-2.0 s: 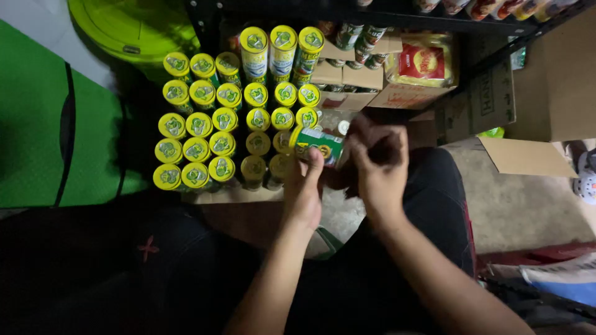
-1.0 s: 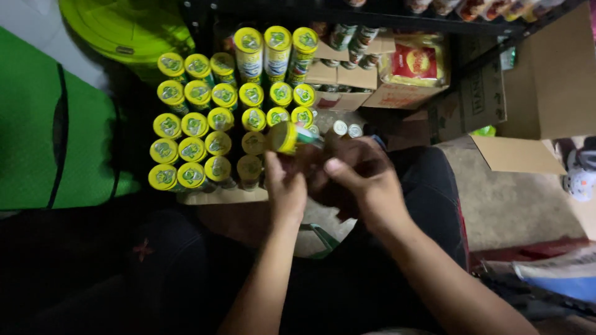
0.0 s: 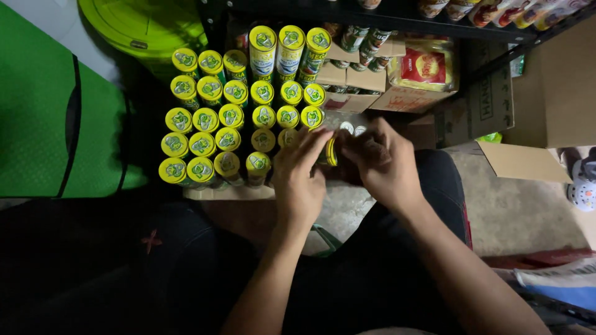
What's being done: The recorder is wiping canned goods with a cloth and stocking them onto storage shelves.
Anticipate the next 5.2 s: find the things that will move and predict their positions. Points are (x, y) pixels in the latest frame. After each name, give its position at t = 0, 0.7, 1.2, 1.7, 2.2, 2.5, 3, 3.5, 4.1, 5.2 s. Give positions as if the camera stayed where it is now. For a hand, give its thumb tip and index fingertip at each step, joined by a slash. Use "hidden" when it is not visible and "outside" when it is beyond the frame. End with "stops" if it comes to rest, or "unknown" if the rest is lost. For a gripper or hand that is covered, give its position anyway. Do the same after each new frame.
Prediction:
brown cloth: (356, 154) (357, 155) (357, 169) (375, 183) (377, 162) (430, 47) outside outside outside outside
green Mega sardine can: (322, 151) (325, 157) (327, 150) (322, 151) (352, 115) outside hidden hidden hidden outside
left hand: (314, 166)/(327, 131) (320, 171)/(323, 138) (311, 165)/(326, 130) (332, 158)/(303, 130) (356, 149)/(327, 95) (401, 0)/outside unknown
right hand: (345, 149)/(366, 147) (359, 156)/(350, 138) (352, 154)/(356, 150) (368, 157)/(372, 154) (370, 139)/(382, 124) outside unknown

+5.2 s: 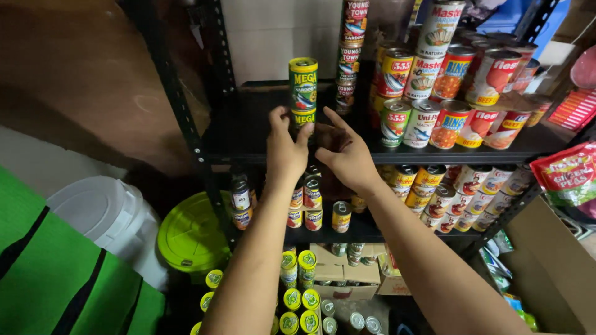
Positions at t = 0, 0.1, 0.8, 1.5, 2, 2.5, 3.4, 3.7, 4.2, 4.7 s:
brown cloth: (330, 149) (331, 148) (384, 316) (381, 327) (378, 319) (389, 313) (393, 293) (386, 288) (401, 291) (392, 290)
green Mega sardine can: outside outside outside outside outside (364, 312) (369, 293) (358, 278) (382, 282) (367, 283)
left hand: (310, 124)/(285, 107) (311, 125)/(283, 108) outside/(370, 333) outside outside (356, 306)/(362, 296) (373, 288)/(361, 275) (363, 273)/(346, 260) (394, 288)/(376, 262) (378, 285)/(361, 264)
right hand: (319, 152)/(327, 109) (319, 151)/(325, 112) (385, 287)/(382, 287) (381, 300)/(377, 304) (392, 293)/(379, 299) (402, 293)/(396, 291) (392, 283)/(383, 270) (392, 283)/(386, 270) (394, 281)/(392, 266) (386, 289)/(383, 272)

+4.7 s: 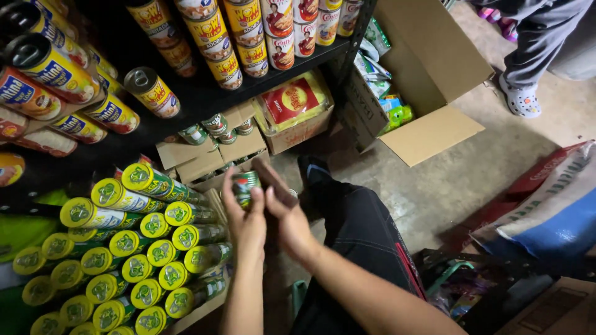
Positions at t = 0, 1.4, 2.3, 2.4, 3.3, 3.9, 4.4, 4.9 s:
brown cloth: (275, 186) (269, 188) (265, 194) (266, 189) stops
green Mega sardine can: (247, 190) (249, 199) (242, 204) (247, 203) stops
left hand: (260, 185)/(233, 169) (255, 198)/(237, 190) (227, 185)/(212, 176) (240, 189)/(226, 179) (248, 191)/(232, 183) (247, 189)/(232, 182) (249, 192)/(234, 183) (257, 192)/(233, 183)
right hand: (266, 191)/(260, 168) (260, 190)/(250, 168) (256, 201)/(244, 176) (257, 195)/(246, 172) (262, 192)/(253, 170) stops

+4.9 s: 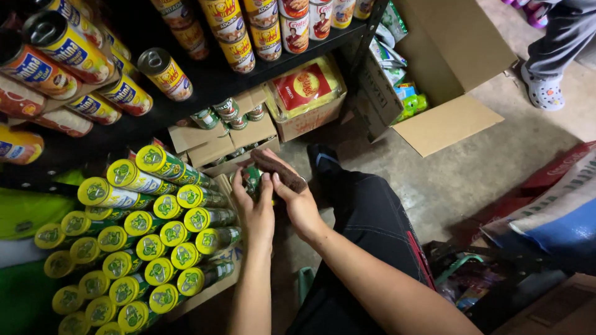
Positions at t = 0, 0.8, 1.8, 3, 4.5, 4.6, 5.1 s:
brown cloth: (279, 172) (277, 171) (278, 180) (285, 180) (269, 183) (262, 180) (260, 191)
green Mega sardine can: (257, 183) (255, 184) hidden (257, 146) (235, 176) (218, 170) (219, 167)
left hand: (266, 177)/(242, 167) (263, 176)/(240, 168) (247, 163)/(246, 156) (254, 138)/(240, 133) (205, 160)/(224, 150) (178, 172)/(208, 152) (214, 166)/(222, 159)
right hand: (272, 175)/(263, 154) (271, 175)/(263, 153) (269, 190)/(264, 159) (272, 185)/(274, 153) (260, 190)/(255, 160) (265, 182)/(258, 158) (256, 197)/(246, 174)

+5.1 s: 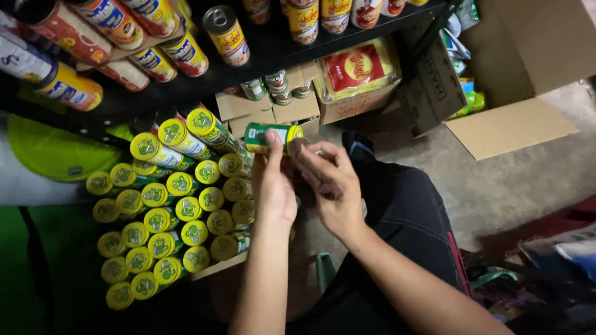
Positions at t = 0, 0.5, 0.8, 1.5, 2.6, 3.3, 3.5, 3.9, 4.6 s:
brown cloth: (312, 169) (314, 173) (309, 193) (278, 217) (236, 255) (282, 255) (276, 266) (236, 275) (280, 253)
green Mega sardine can: (274, 139) (274, 137) (274, 153) (238, 220) (211, 241) (207, 223) (207, 225) (234, 221) (213, 215)
left hand: (271, 137)/(277, 131) (274, 138)/(265, 121) (287, 156)/(276, 133) (246, 233)/(228, 198) (205, 258)/(187, 227) (167, 239)/(198, 210) (163, 237)/(207, 212) (196, 232)/(235, 208) (181, 234)/(201, 210)
right hand: (306, 175)/(302, 150) (311, 171)/(308, 155) (308, 166)/(304, 156) (269, 221)/(264, 197) (237, 259)/(217, 239) (269, 254)/(267, 233) (258, 264)/(254, 240) (240, 282)/(217, 258) (271, 227)/(269, 221)

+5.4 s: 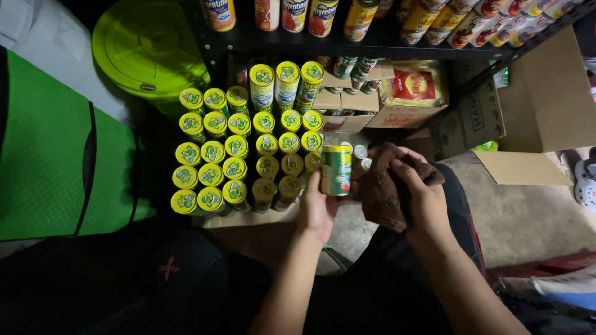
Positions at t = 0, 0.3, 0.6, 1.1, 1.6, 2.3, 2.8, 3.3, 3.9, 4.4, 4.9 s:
brown cloth: (386, 188) (383, 193) (383, 192) (383, 199) (474, 26) outside outside outside outside outside outside
green Mega sardine can: (336, 169) (325, 162) (345, 167) (354, 166) outside outside outside outside outside outside outside
left hand: (318, 169)/(339, 162) (317, 159)/(334, 151) (347, 171)/(343, 143) (359, 183)/(350, 154) (421, 2)/outside unknown
right hand: (399, 162)/(391, 150) (382, 166)/(378, 155) (377, 170)/(384, 163) (370, 183)/(385, 171) (451, 0)/outside unknown

